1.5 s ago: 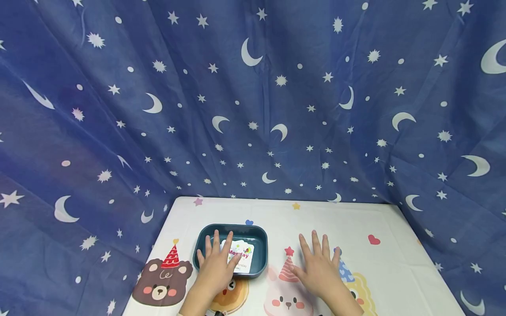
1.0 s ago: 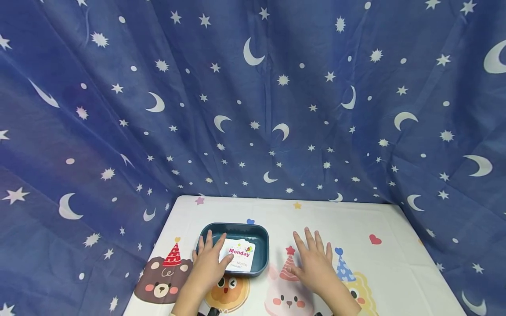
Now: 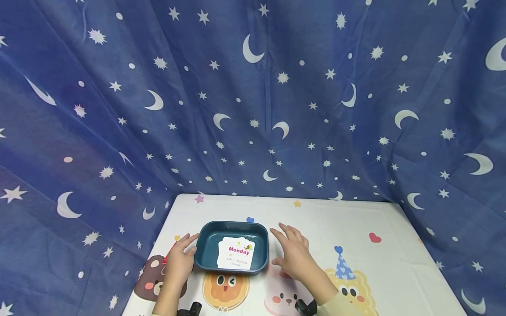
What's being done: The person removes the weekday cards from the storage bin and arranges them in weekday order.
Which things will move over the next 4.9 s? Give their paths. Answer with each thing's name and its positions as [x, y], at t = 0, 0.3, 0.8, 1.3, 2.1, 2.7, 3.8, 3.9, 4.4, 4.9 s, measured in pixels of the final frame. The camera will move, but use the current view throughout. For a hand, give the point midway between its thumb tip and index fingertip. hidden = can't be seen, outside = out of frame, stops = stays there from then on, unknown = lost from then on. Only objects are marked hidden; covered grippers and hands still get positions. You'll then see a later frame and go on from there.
right hand: [270, 246] [264, 244] [251, 244] [241, 244] [232, 246] [235, 249] [235, 249] [235, 249] [234, 243] [237, 241]

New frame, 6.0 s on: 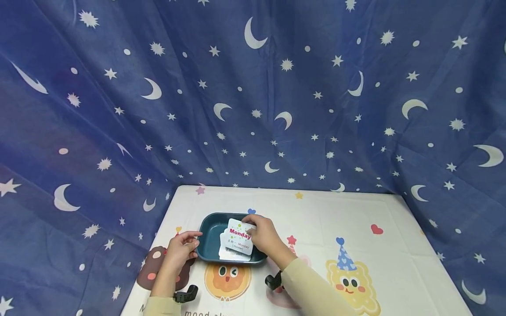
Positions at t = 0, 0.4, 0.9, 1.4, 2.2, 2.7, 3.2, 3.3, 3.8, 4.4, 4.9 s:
white Monday card: [240, 237] [244, 231] [256, 220] [270, 215] [287, 218] [284, 223] [284, 225] stops
right hand: [245, 226] [251, 220] [262, 211] [275, 205] [291, 208] [288, 213] [288, 216] [288, 217] [288, 217] [287, 217] [290, 213]

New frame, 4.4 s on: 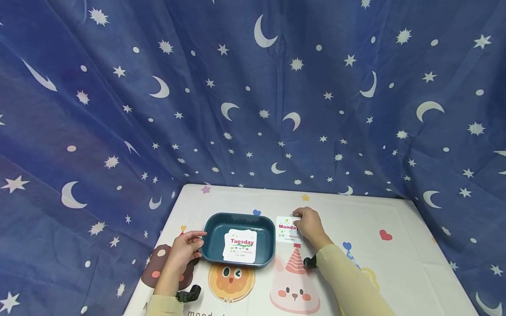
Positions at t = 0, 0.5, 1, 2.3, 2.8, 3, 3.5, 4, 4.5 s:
right hand: [293, 219] [296, 215] [295, 209] [262, 215] [251, 223] [247, 227] [240, 236] [240, 242] [242, 243]

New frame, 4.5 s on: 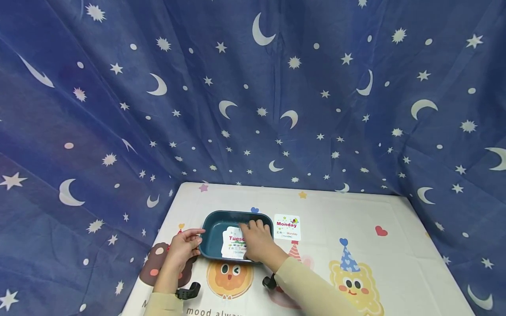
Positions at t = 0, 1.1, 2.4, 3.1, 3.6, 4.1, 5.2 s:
white Tuesday card: [238, 241] [238, 241] [239, 242] [240, 240] [243, 236] [253, 232] [287, 227]
right hand: [240, 241] [241, 241] [243, 234] [243, 232] [247, 227] [256, 223] [291, 217]

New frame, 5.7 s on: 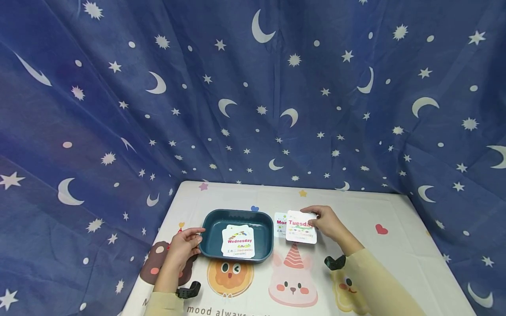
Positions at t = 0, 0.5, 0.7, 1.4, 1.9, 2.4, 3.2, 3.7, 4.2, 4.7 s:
white Tuesday card: [301, 226] [310, 227] [313, 228] stops
right hand: [304, 217] [312, 218] [315, 218] [317, 220] [319, 221] [319, 221] [318, 212] [306, 209] [287, 212] [269, 217]

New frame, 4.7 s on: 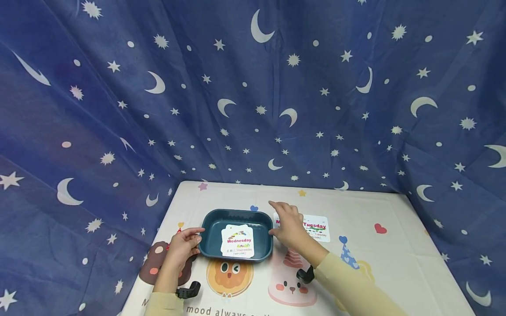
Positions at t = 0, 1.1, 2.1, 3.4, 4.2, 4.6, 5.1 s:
right hand: [268, 217] [240, 234] [239, 240] [241, 236] [242, 230] [242, 228] [249, 223]

